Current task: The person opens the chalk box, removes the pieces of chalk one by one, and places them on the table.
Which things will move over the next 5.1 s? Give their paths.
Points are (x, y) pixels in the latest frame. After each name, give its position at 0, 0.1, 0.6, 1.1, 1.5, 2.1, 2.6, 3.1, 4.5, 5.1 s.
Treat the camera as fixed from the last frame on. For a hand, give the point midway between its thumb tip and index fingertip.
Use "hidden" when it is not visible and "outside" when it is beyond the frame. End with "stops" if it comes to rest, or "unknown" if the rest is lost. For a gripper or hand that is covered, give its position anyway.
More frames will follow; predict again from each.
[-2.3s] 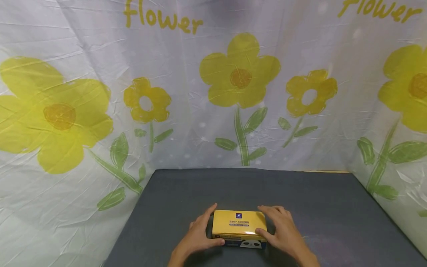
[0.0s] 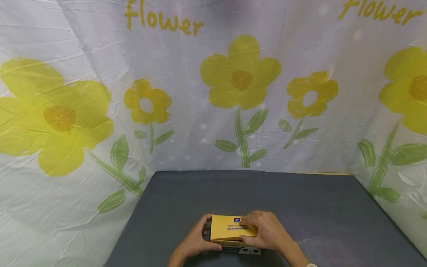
left hand: (215, 227) (215, 227) (215, 228) (215, 227) (215, 227) (215, 227) (215, 227) (215, 228) (223, 220) (208, 208)
right hand: (235, 229) (235, 228) (244, 227) (260, 238) (258, 224) (252, 204) (252, 203) (251, 204) (243, 223) (256, 213)

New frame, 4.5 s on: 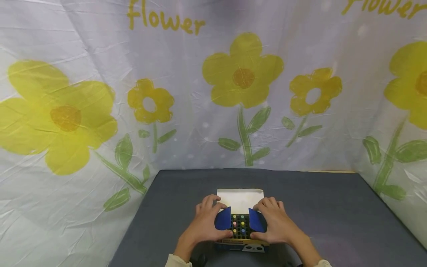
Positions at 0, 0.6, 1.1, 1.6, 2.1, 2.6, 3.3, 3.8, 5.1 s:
left hand: (226, 218) (212, 206) (202, 217) (203, 225) (209, 228) (208, 229) (211, 216) (217, 215) (218, 224)
right hand: (246, 221) (260, 211) (272, 221) (268, 227) (263, 228) (261, 228) (266, 221) (259, 220) (252, 221)

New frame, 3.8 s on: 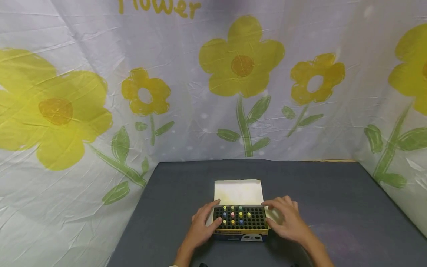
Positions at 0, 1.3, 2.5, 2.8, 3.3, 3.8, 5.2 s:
pale yellow chalk stick: (249, 215) (249, 215) (249, 215) (249, 215) (249, 215) (249, 215) (253, 208)
left hand: (217, 208) (218, 216) stops
right hand: (259, 211) (252, 213) (243, 215) (243, 214) (243, 214) (243, 214) (249, 199)

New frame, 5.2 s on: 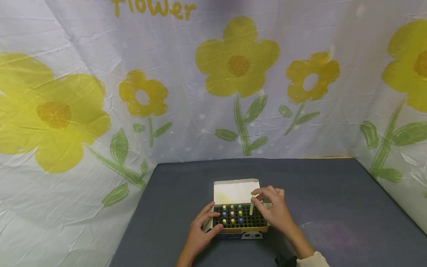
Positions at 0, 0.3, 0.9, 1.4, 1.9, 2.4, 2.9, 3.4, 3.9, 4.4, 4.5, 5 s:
pale yellow chalk stick: (252, 205) (264, 205) (295, 214) (300, 233) stops
right hand: (248, 197) (259, 195) (288, 202) (291, 217) (291, 222) (290, 224) (293, 212) (271, 201) (250, 211) (240, 218) (239, 218) (236, 220)

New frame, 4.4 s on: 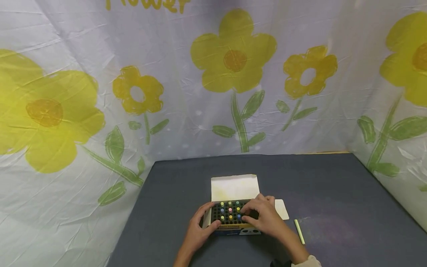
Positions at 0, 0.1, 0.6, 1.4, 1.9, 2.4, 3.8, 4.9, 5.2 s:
blue chalk stick: (239, 217) (239, 217) (239, 217) (238, 214) (249, 208) (276, 205) (306, 233) stops
right hand: (238, 215) (237, 215) (233, 217) (233, 210) (245, 197) (269, 193) (295, 219) (289, 205) (277, 203)

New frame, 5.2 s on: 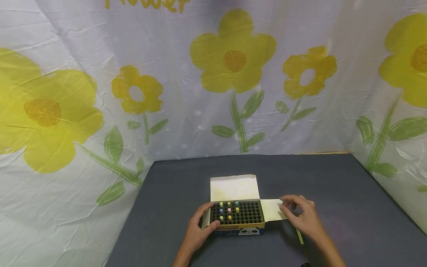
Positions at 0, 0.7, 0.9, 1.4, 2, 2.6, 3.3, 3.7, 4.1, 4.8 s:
bright yellow chalk stick: (238, 210) (238, 210) (238, 210) (238, 210) (237, 210) (237, 206) (264, 207) (291, 211) (304, 221) (312, 234)
right hand: (276, 203) (251, 206) (245, 207) (235, 210) (233, 209) (232, 200) (259, 195) (284, 198) (296, 208) (299, 220)

